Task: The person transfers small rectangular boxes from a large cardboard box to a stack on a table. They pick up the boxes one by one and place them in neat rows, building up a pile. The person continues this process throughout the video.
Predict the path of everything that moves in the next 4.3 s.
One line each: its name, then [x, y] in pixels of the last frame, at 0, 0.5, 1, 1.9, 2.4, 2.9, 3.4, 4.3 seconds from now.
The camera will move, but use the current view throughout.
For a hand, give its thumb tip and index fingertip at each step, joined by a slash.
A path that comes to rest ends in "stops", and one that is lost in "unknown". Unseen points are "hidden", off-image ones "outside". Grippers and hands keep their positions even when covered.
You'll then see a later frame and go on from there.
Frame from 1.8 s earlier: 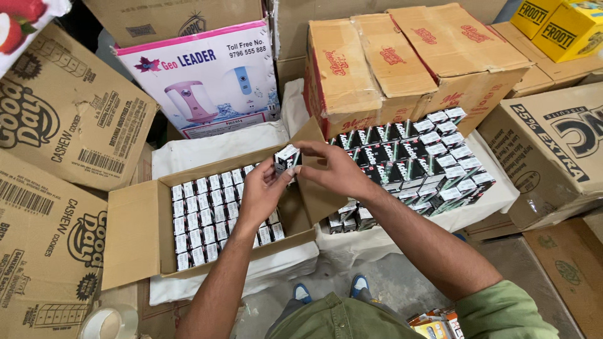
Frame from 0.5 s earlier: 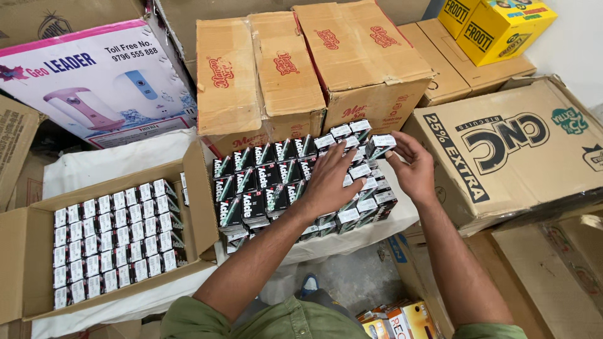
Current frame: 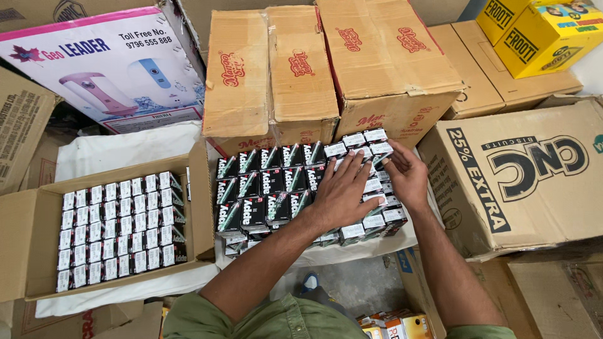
small black box with white label: [188, 191] [188, 191] [188, 191] [188, 191] [188, 191] [184, 188] [181, 189] [167, 207]
left hand: [382, 198]/[370, 163] [378, 197]/[371, 163] [352, 193]/[357, 164] [173, 250]/[180, 221] [154, 242]/[163, 218] [134, 194]/[161, 192] [145, 194]/[168, 191] [153, 225]/[156, 203]
right hand: [383, 160]/[390, 139] [380, 163]/[389, 137] [394, 163]/[401, 144] [189, 247]/[182, 224] [162, 240]/[161, 233] [182, 202]/[180, 194] [176, 202]/[174, 195] [163, 223]/[166, 188]

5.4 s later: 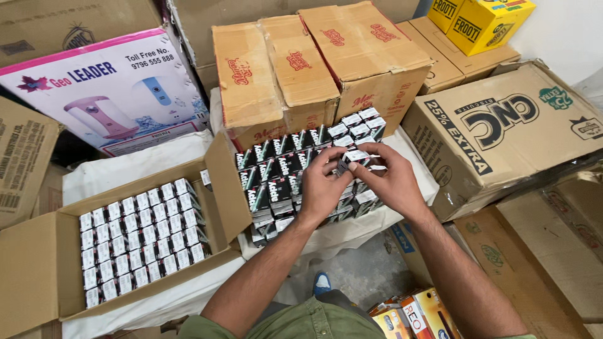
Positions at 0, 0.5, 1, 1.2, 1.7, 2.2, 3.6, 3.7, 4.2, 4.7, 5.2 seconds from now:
small black box with white label: [352, 159] [402, 132] [382, 135] stops
small black box with white label: [205, 177] [205, 177] [205, 177] [205, 177] [205, 177] [205, 177] hidden hidden [188, 189] [203, 178] [299, 170]
left hand: [355, 167]/[345, 148] [394, 166]/[381, 136] [397, 176]/[380, 142] [396, 175]/[380, 140] [367, 158]/[372, 134] [283, 168]/[290, 152] [151, 167]/[185, 175] [152, 169]/[187, 177] [151, 187]/[171, 180] [210, 195]/[186, 170] [297, 185]/[283, 163]
right hand: [352, 164]/[360, 144] [400, 137]/[408, 122] [381, 141]/[386, 125] [382, 140]/[388, 124] [374, 138]/[375, 125] [299, 160]/[292, 145] [195, 187]/[193, 179] [198, 187]/[194, 179] [191, 194]/[194, 179] [192, 184]/[195, 148] [293, 182]/[303, 154]

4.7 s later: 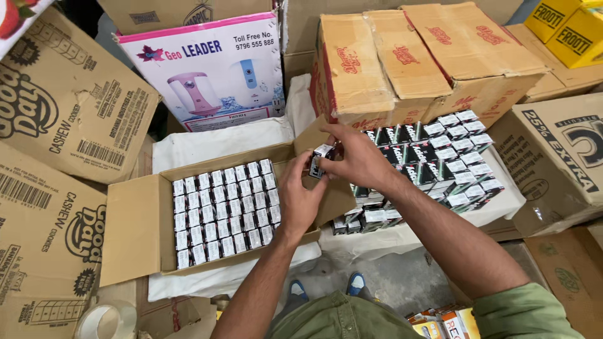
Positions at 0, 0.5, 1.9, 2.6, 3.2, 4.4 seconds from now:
small black box with white label: [320, 160] [419, 164] [485, 152] stops
small black box with white label: [267, 234] [267, 234] [267, 234] [267, 234] [267, 234] [277, 227]
left hand: [329, 177]/[312, 150] [419, 178]/[403, 155] [493, 191]/[489, 159] [486, 176]/[491, 153] [374, 197]/[383, 194] [264, 226]/[263, 210]
right hand: [318, 164]/[321, 130] [421, 173]/[428, 148] [487, 163]/[496, 144] [503, 150]/[511, 136] [389, 196]/[380, 192] [270, 231]/[278, 220]

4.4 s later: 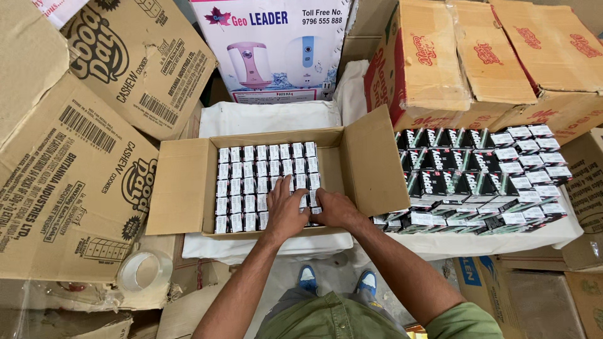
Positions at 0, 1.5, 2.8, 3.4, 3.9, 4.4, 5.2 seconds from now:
small black box with white label: [317, 212] [478, 181] [576, 190] [567, 190] stops
left hand: [307, 209]/[307, 192] [471, 198]/[463, 169] outside/[589, 204] [584, 238]/[578, 209] [581, 247]/[578, 219] [526, 226]/[531, 205] [310, 191]/[315, 188]
right hand: [310, 215]/[319, 205] [499, 183]/[506, 165] [577, 200]/[589, 183] [576, 203]/[594, 184] outside [529, 195]/[532, 186] [327, 203]/[321, 194]

